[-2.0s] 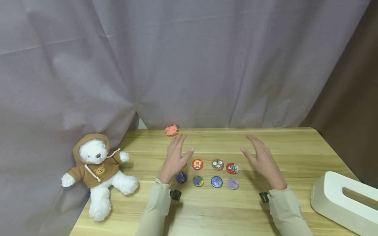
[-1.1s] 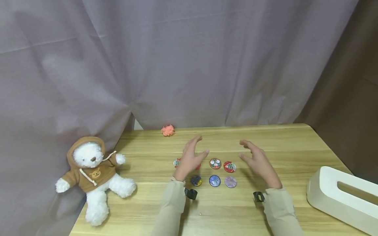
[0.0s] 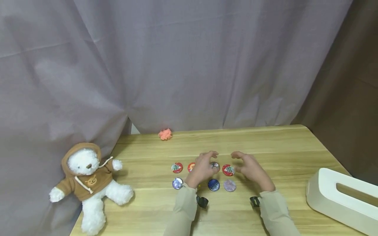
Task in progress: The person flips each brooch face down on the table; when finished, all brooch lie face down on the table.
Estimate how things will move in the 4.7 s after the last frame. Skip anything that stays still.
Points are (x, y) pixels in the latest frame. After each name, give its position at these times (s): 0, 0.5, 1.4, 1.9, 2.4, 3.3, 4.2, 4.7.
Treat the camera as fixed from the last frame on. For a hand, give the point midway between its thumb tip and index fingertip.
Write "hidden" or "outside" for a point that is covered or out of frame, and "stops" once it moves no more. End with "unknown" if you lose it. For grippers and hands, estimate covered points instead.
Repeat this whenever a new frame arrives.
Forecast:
left hand: (224, 161) (229, 166) (229, 171) (230, 171) stops
right hand: (238, 161) (238, 169) (236, 171) (237, 170) stops

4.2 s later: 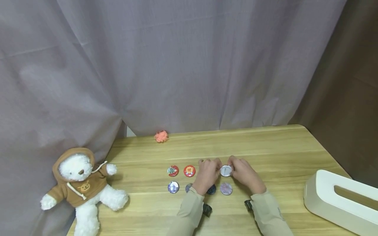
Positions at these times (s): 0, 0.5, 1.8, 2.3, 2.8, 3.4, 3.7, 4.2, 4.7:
left hand: (227, 168) (227, 170) (226, 172) (223, 169) (219, 169) (212, 168) (213, 170) stops
right hand: (236, 169) (235, 170) (235, 174) (235, 174) (234, 171) (221, 167) (221, 170) stops

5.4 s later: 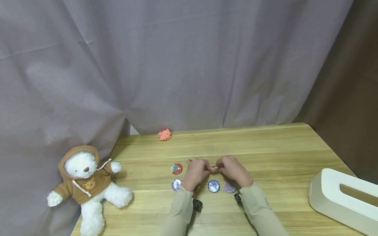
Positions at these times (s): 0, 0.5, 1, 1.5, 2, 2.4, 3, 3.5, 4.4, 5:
left hand: (216, 171) (215, 168) (214, 167) (213, 167) (215, 169) (215, 170) (213, 171) (213, 170) (210, 160) (206, 162)
right hand: (224, 169) (224, 167) (223, 167) (222, 166) (222, 168) (223, 169) (222, 169) (223, 168) (216, 159) (214, 160)

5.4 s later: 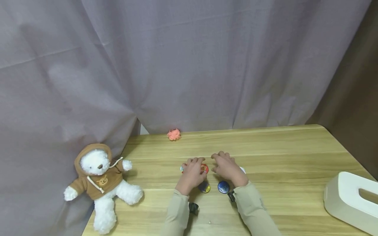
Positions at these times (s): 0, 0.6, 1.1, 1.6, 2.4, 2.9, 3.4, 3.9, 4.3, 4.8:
left hand: (211, 166) (205, 168) (204, 171) (205, 172) (206, 171) (205, 166) (207, 164) (208, 166) stops
right hand: (218, 163) (213, 167) (212, 170) (214, 171) (215, 169) (213, 167) (216, 164) stops

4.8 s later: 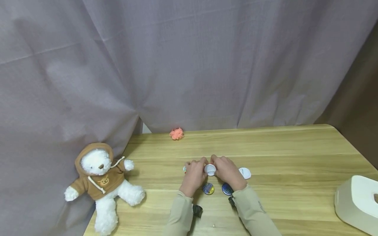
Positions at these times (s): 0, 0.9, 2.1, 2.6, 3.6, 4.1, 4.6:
left hand: (213, 168) (214, 169) (209, 167) (202, 164) (193, 168) (192, 170) (193, 172)
right hand: (220, 167) (220, 168) (219, 163) (214, 161) (202, 167) stops

